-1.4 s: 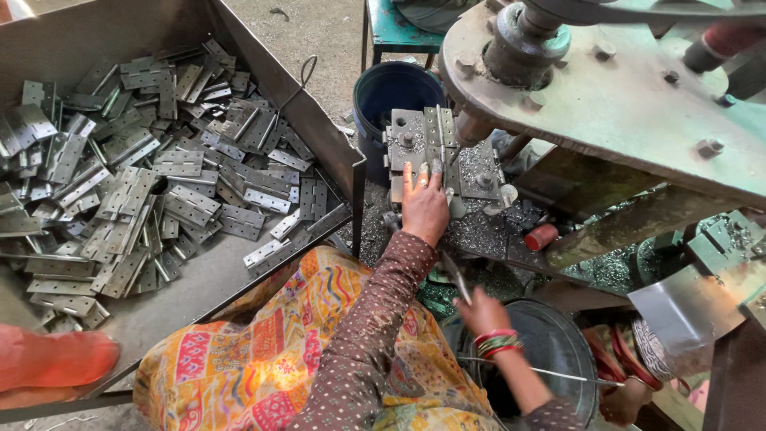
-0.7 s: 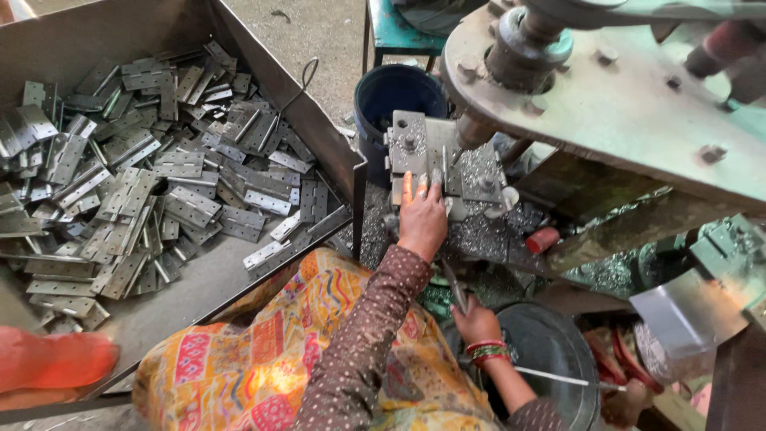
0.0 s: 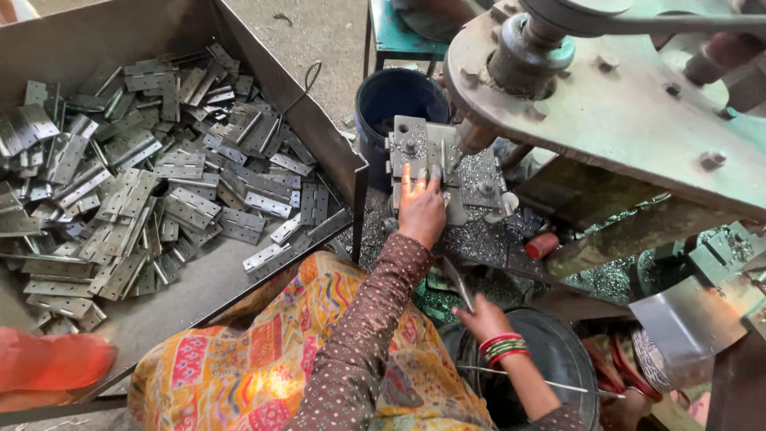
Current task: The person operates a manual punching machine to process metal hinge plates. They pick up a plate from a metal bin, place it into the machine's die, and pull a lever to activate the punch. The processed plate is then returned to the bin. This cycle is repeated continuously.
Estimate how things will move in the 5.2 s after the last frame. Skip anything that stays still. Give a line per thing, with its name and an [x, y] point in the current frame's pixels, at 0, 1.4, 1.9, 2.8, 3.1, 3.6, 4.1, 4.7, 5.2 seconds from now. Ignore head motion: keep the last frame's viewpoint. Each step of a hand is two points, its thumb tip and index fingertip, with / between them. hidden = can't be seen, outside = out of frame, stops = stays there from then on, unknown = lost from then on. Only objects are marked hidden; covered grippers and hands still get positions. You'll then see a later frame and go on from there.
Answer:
metal lever handle: [460, 284] [467, 275] [466, 275] [466, 281] [456, 291] [458, 282] [464, 277] [463, 284] [472, 273]
steel hinge plate: [442, 160] [442, 201] [432, 185] [449, 199] [444, 184] [443, 171] [446, 163] [446, 152] [443, 145]
left hand: [443, 194]/[437, 194] [440, 208]/[437, 198] [432, 208]/[419, 181] [458, 228]/[445, 218] [446, 215]/[442, 203] [444, 199]/[440, 199] [446, 195]/[440, 195] [446, 193]/[439, 194] [320, 206]/[318, 194]
right hand: [455, 306]/[475, 305] [463, 292]/[485, 293] [460, 296]/[482, 296] [460, 301]/[482, 301] [453, 308]/[468, 308] [455, 300]/[472, 304] [461, 301]/[479, 302] [458, 303]/[474, 303] [471, 293]/[490, 302]

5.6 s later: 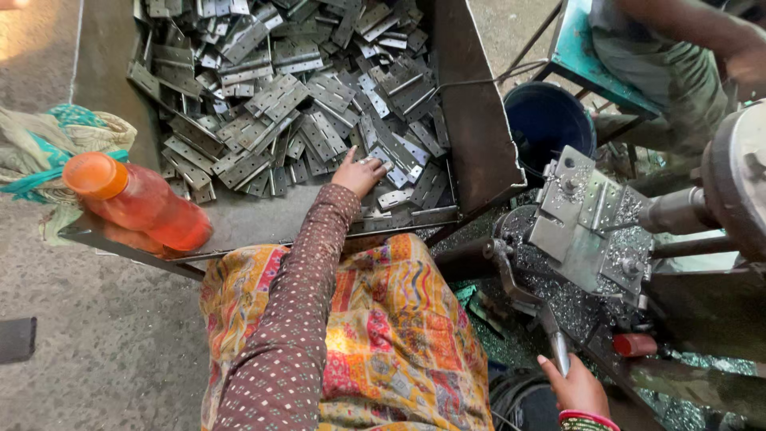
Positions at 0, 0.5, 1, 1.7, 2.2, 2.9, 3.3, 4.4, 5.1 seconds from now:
metal lever handle: [554, 335] [547, 339] [545, 349] [531, 345] [540, 337] [527, 351] [543, 341] [566, 349] [563, 346]
steel hinge plate: [367, 175] [388, 198] [579, 264] [586, 248] [595, 236] [599, 227] [605, 218] [585, 301] [578, 256]
left hand: [370, 173]/[391, 163] [384, 207]/[387, 206] [556, 307]/[582, 275] [577, 273]/[573, 254] [581, 263]/[574, 254] [585, 260]/[573, 252] [589, 263]/[565, 260] [598, 314]/[579, 295] [577, 279]/[554, 239]
right hand: [541, 358]/[554, 368] [535, 360]/[554, 370] [533, 361]/[550, 370] [520, 364]/[535, 375] [525, 360]/[544, 370] [517, 365]/[530, 372] [526, 365]/[546, 374] [579, 363]/[595, 361] [574, 365]/[584, 362]

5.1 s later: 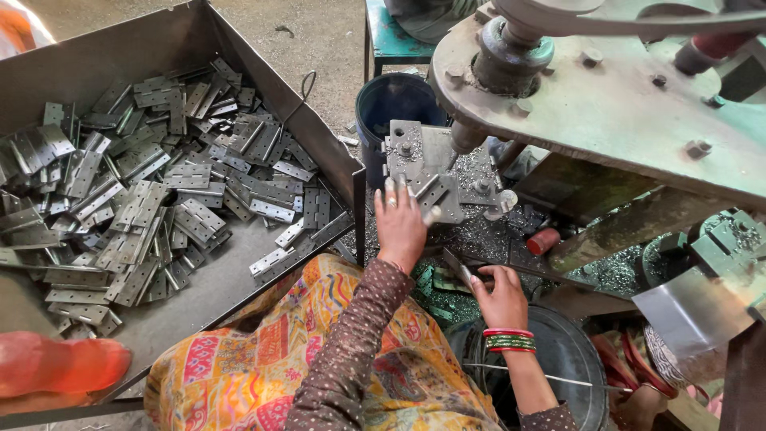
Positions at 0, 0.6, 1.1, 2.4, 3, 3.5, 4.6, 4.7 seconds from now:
metal lever handle: [461, 269] [453, 290] [455, 287] [461, 288] [468, 262] [481, 263] [463, 274] [466, 278]
steel hinge plate: [432, 194] [436, 183] [437, 175] [438, 145] stops
steel hinge plate: [199, 220] [199, 220] [199, 220] [199, 220] [173, 220] [175, 215] [331, 198] [377, 185]
left hand: [437, 211]/[407, 191] [437, 210]/[431, 194] [436, 201]/[431, 193] [440, 189]/[430, 194] [227, 217]/[205, 203] [214, 224]/[200, 208] [332, 202]/[324, 183] [389, 196]/[374, 173]
right hand: [475, 280]/[483, 273] [449, 308]/[466, 309] [453, 306]/[467, 306] [457, 308]/[473, 309] [468, 287]/[487, 284] [478, 290]/[498, 287] [461, 297]/[483, 295] [460, 296]/[481, 296]

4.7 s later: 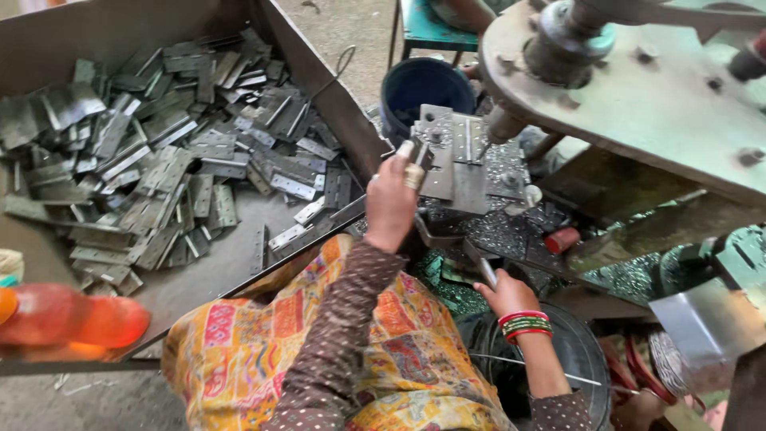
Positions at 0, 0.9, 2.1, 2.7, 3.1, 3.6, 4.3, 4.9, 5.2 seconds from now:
metal lever handle: [482, 266] [465, 283] [472, 277] [475, 267] [482, 262] [477, 261] [479, 262] [469, 283] [472, 270]
steel hinge plate: [415, 162] [464, 173] [468, 149] [467, 139] [484, 201] [457, 170] [471, 189] [467, 169] [463, 162]
left hand: [418, 176]/[403, 151] [458, 195]/[453, 177] [462, 185]/[456, 185] [462, 175]/[452, 184] [477, 225]/[475, 212] [464, 174]/[456, 169] [463, 221]/[451, 193] [462, 198]/[455, 185] [463, 187]/[457, 180]
right hand: [475, 283]/[496, 285] [460, 299]/[473, 300] [466, 297]/[483, 296] [472, 290]/[493, 293] [476, 279]/[498, 281] [473, 280]/[495, 282] [470, 283]/[497, 282] [462, 301]/[476, 301] [469, 293]/[487, 296]

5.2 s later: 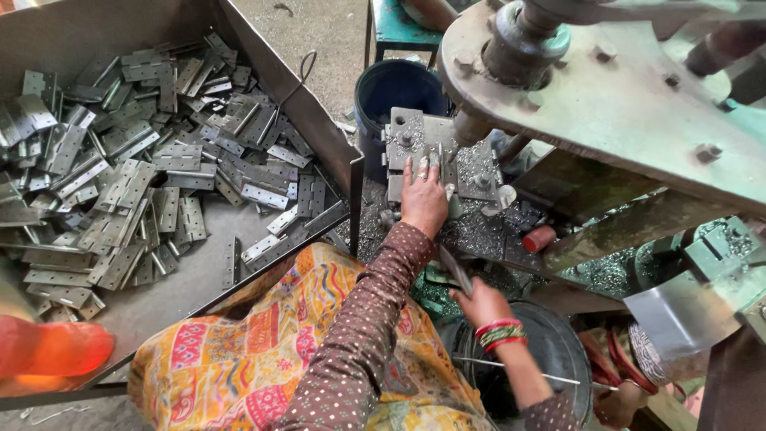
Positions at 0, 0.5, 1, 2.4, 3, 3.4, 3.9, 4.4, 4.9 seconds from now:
steel hinge plate: [439, 164] [440, 149] [438, 144] [442, 129] [442, 129] [442, 129] [442, 129] [442, 129] hidden
steel hinge plate: [231, 262] [231, 262] [231, 262] [405, 169] [442, 185] [445, 176] [446, 162] [448, 157] [445, 153]
left hand: [443, 189]/[437, 181] [438, 189]/[432, 187] [439, 185]/[434, 188] [424, 202]/[417, 178] [443, 212]/[437, 193] [444, 199]/[438, 185] [449, 189]/[441, 182] [451, 189]/[440, 188] [446, 187]/[436, 191]

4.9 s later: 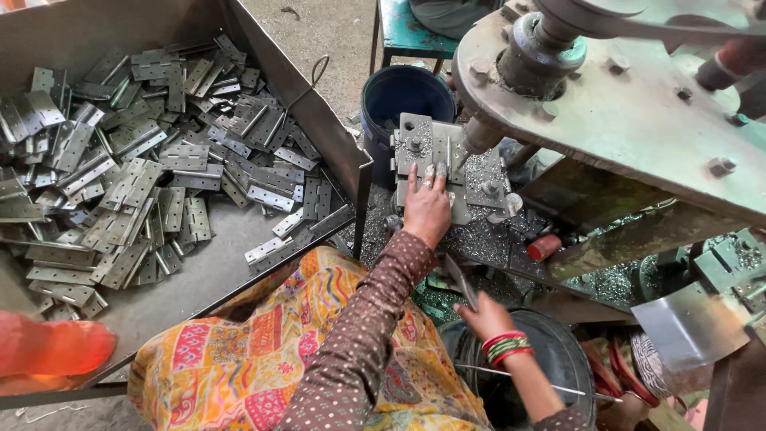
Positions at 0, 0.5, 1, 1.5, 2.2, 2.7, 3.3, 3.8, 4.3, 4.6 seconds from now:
steel hinge plate: [448, 158] [448, 147] [458, 220] [442, 170] [448, 189] [446, 183] [449, 178] [445, 168] [447, 150] [447, 147]
left hand: [448, 193]/[438, 196] [446, 186]/[438, 192] [456, 241]/[455, 228] [449, 182]/[448, 174] [455, 214]/[440, 194] [448, 202]/[440, 185] [447, 202]/[441, 194] [445, 201]/[440, 192] [445, 198]/[436, 198] [451, 185]/[441, 185]
right hand: [457, 303]/[473, 306] [456, 300]/[473, 302] [459, 286]/[478, 289] [456, 290]/[476, 293] [457, 293]/[477, 296] [457, 297]/[475, 300] [458, 298]/[475, 299] [453, 301]/[473, 303] [449, 304]/[466, 307] [456, 299]/[474, 302]

